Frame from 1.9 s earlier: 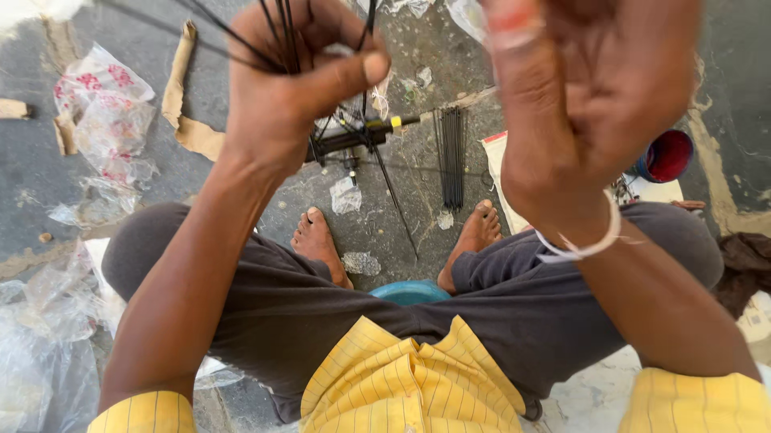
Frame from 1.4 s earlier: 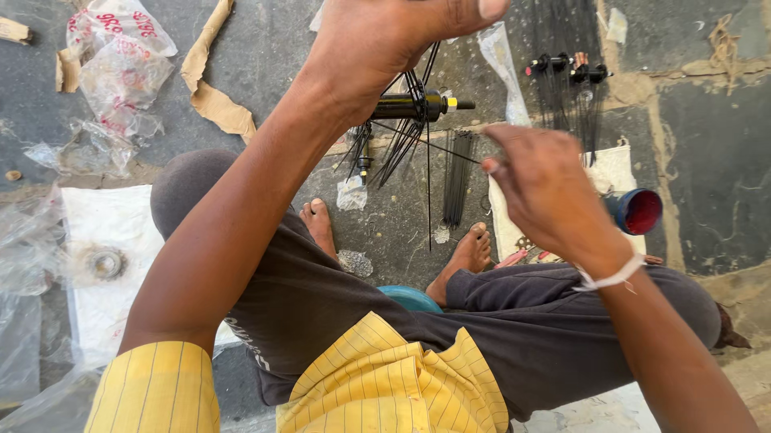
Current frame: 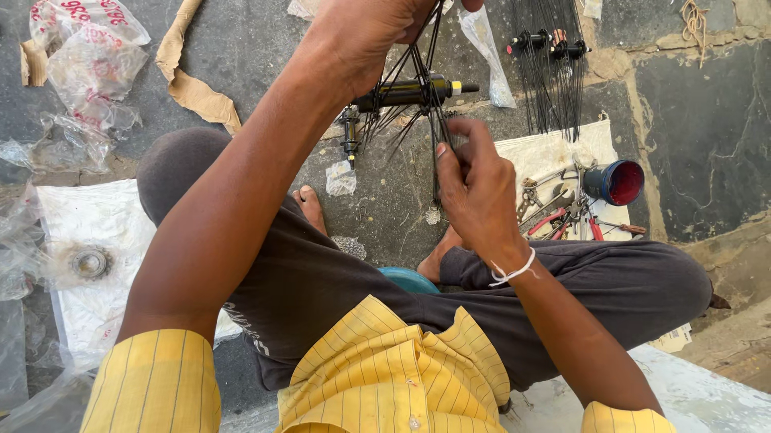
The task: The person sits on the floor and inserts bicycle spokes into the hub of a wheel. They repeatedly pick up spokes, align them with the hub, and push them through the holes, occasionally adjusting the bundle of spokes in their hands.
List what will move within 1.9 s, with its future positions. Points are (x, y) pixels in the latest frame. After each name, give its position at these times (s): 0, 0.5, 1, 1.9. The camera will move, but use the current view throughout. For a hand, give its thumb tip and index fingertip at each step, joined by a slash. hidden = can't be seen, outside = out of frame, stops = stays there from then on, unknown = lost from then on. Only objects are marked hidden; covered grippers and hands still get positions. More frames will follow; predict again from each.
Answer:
black wheel hub laced with spokes: (407, 93) (397, 91) (395, 86) (395, 114)
left hand: outside/(465, 16) outside/(469, 18) (479, 0)/(471, 18) unknown
right hand: (442, 148)/(450, 132) (422, 134)/(437, 146) (430, 184)/(442, 149) (417, 149)/(393, 183)

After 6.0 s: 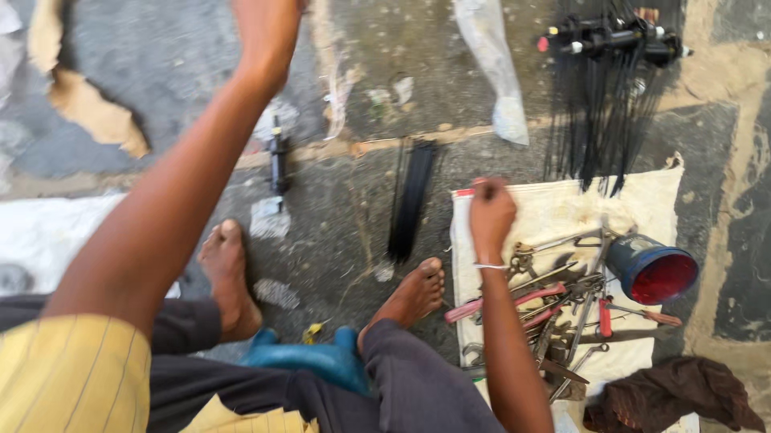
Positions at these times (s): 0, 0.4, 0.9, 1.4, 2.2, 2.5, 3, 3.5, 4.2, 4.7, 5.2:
black wheel hub with yellow marking: (278, 162) (260, 155) (171, 429) outside outside outside outside outside outside outside outside
bundle of black spokes: hidden (406, 176) (444, 173) (545, 199) hidden outside outside hidden outside hidden hidden
left hand: (228, 9)/(227, 18) (280, 164)/(255, 139) (200, 378)/(208, 340) (203, 400)/(224, 394) (142, 426)/(142, 381) outside/(150, 410) outside/(130, 432) outside outside outside outside
right hand: (479, 180)/(478, 184) (403, 172)/(418, 172) (440, 161)/(452, 168) (535, 163)/(538, 161) unknown

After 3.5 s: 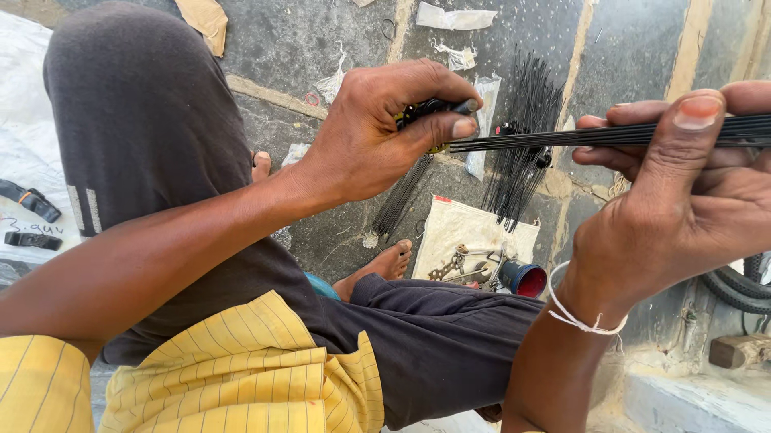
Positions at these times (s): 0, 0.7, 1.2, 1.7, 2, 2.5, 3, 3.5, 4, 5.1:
black wheel hub with yellow marking: (428, 119) (434, 137) (428, 129) (428, 129) (427, 134) (434, 137) (427, 127) (429, 137) stops
bundle of black spokes: (626, 135) (529, 106) (628, 110) (627, 131) (612, 127) (602, 122) (639, 147) (636, 149) (631, 143) (626, 139)
left hand: (471, 131)/(471, 106) (463, 143)/(469, 119) (464, 137)/(466, 118) (464, 139)/(469, 119) (464, 144)/(470, 122) (468, 150)/(475, 127) (464, 140)/(467, 119) (468, 152)/(470, 133) stops
right hand: (686, 122)/(689, 102) (498, 137)/(496, 118) (570, 92)/(581, 84) (635, 89)/(649, 103) (596, 94)/(621, 107) (539, 103)/(557, 102) (702, 130)/(694, 115) (679, 124)/(668, 116) (645, 121)/(665, 118) (661, 101)/(662, 96)

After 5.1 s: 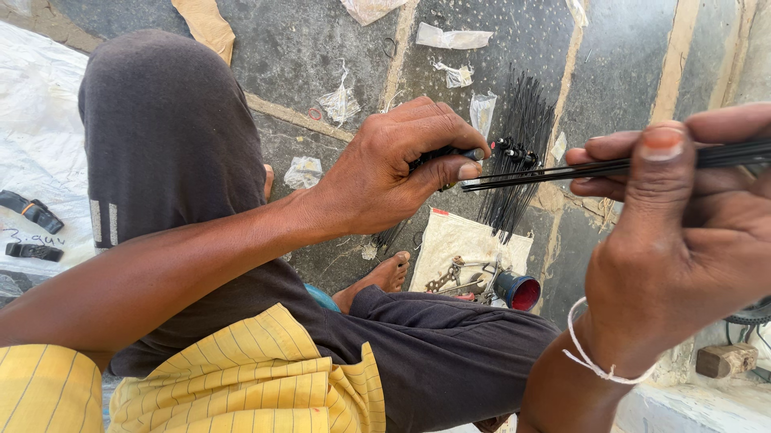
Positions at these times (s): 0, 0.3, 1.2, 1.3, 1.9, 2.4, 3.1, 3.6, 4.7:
black wheel hub with yellow marking: (443, 159) (443, 156) (446, 161) (448, 157) (449, 155) (452, 154) (452, 155) (437, 153) (471, 166)
bundle of black spokes: (626, 166) (580, 145) (608, 123) (582, 133) (606, 151) (571, 150) (627, 162) (629, 173) (595, 228)
left hand: (475, 173)/(481, 151) (476, 169)/(480, 149) (479, 178)/(482, 158) (479, 175)/(485, 156) (475, 170)/(485, 152) (474, 171)/(487, 152) (471, 169)/(487, 155) (473, 169)/(472, 155) (501, 176)/(501, 162)
right hand: (658, 134)/(657, 129) (566, 149)/(565, 141) (577, 135)/(587, 136) (561, 141)/(571, 143) (637, 125)/(641, 121) (561, 139)/(571, 143) (673, 141)/(663, 118) (752, 168)/(670, 155) (634, 230)/(622, 215)

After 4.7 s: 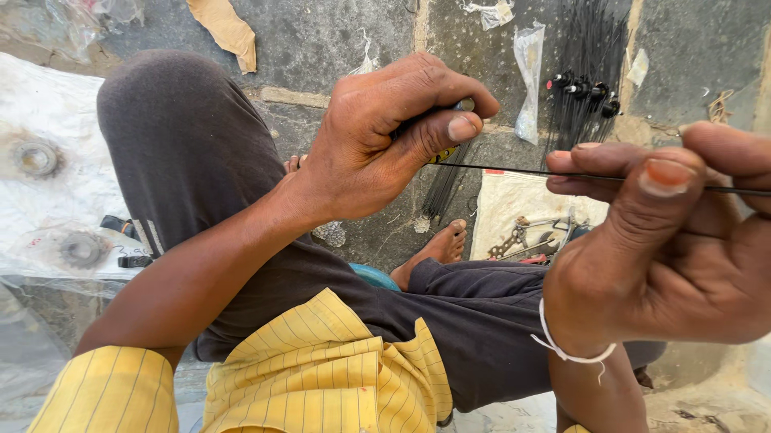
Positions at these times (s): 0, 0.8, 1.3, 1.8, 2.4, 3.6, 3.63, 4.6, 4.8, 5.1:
black wheel hub with yellow marking: (438, 125) (456, 134) (419, 112) (423, 85) (408, 104) (409, 112) (410, 112) (405, 114) (405, 116) (402, 103)
bundle of black spokes: hidden hidden hidden (458, 173) (673, 85) (554, 166) stops
left hand: (474, 131)/(479, 112) (485, 141)/(488, 123) (452, 116)/(447, 90) (444, 97)/(431, 70) (455, 104)/(454, 89) (446, 113)/(450, 94) (447, 113)/(451, 93) (444, 113)/(454, 96) (444, 113)/(454, 98) (442, 107)/(442, 95)
right hand: (660, 174)/(650, 154) (539, 184)/(535, 170) (484, 144)/(492, 153) (462, 167)/(468, 168) (709, 67)/(717, 61) (563, 156)/(590, 151) (557, 157)/(589, 153) (559, 152)/(577, 143) (517, 137)/(537, 136) (573, 144)/(575, 136)

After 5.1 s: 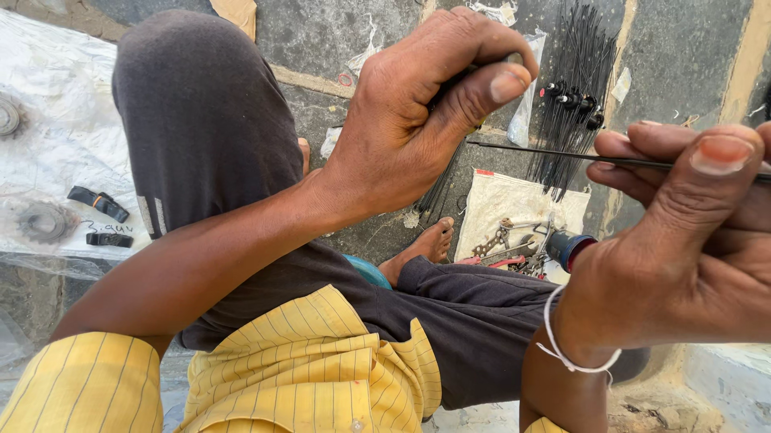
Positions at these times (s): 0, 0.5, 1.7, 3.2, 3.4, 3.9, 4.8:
black wheel hub with yellow marking: (470, 84) (462, 93) (465, 101) (429, 64) (435, 68) (445, 81) (433, 87)
bundle of black spokes: (626, 161) (630, 166) (642, 156) hidden hidden hidden hidden
bundle of black spokes: hidden hidden hidden (437, 177) (552, 79) (616, 150) (626, 156)
left hand: (521, 92)/(513, 79) (525, 108)/(511, 88) (526, 118)/(516, 101) (488, 87)/(483, 63) (491, 89)/(490, 72) (506, 91)/(503, 71) (500, 90)/(506, 73)
right hand: (660, 146)/(651, 137) (647, 145)/(657, 144) (634, 130)/(646, 117) (455, 135)/(463, 149) (552, 75)/(556, 83) (672, 150)/(662, 128) (680, 136)/(669, 128)

